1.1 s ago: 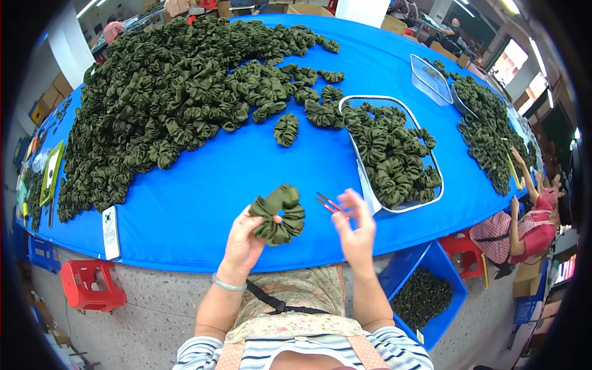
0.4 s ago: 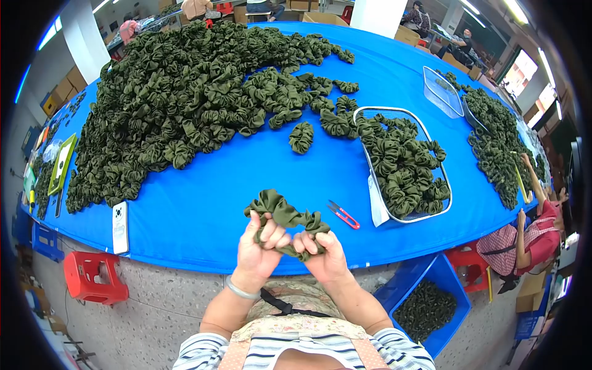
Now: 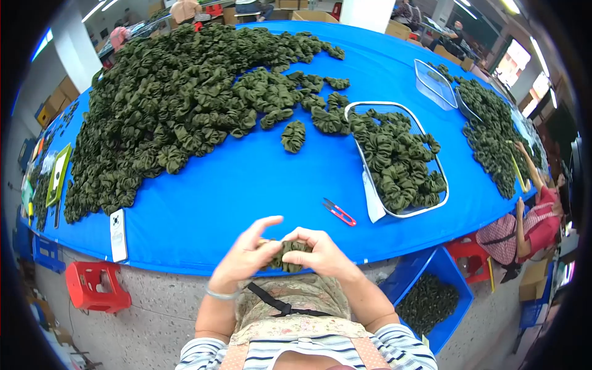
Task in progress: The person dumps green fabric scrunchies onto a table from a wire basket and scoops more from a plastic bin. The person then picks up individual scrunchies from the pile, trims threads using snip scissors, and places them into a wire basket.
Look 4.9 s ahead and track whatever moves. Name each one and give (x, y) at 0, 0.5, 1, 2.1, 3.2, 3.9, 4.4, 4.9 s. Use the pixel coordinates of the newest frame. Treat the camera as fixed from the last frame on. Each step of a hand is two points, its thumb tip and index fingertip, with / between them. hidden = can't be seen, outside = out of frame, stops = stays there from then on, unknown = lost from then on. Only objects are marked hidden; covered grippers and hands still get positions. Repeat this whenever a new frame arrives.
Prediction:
green fabric scrunchie: (290, 254) (461, 160) hidden hidden hidden hidden hidden hidden
green fabric scrunchie: hidden hidden hidden (292, 170) (305, 223) (304, 236) (298, 239) (290, 245)
oblong green fabric scrunchie: (293, 137) (293, 137) (293, 137) (237, 172) (225, 194) stops
green fabric scrunchie: hidden hidden hidden (267, 181) (255, 187) stops
green fabric scrunchie: hidden hidden hidden (266, 138) (260, 152) stops
left hand: (272, 239)/(275, 220) (292, 230)/(291, 213) (320, 176)/(317, 161) (290, 166)/(287, 151) (307, 211)/(305, 195) (308, 219)/(309, 220) (306, 229)/(305, 226) (295, 228)/(296, 231)
right hand: (290, 254)/(287, 239) (446, 169)/(455, 164) (344, 206)/(348, 197) (338, 206)/(340, 203) (317, 228)/(314, 214) (321, 222)/(322, 217) (317, 229)/(317, 224) (328, 220)/(327, 219)

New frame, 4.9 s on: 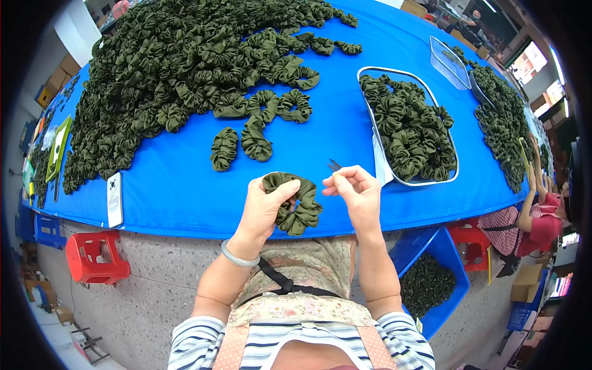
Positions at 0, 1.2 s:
right hand: (335, 178)/(333, 178) (345, 179)/(350, 169)

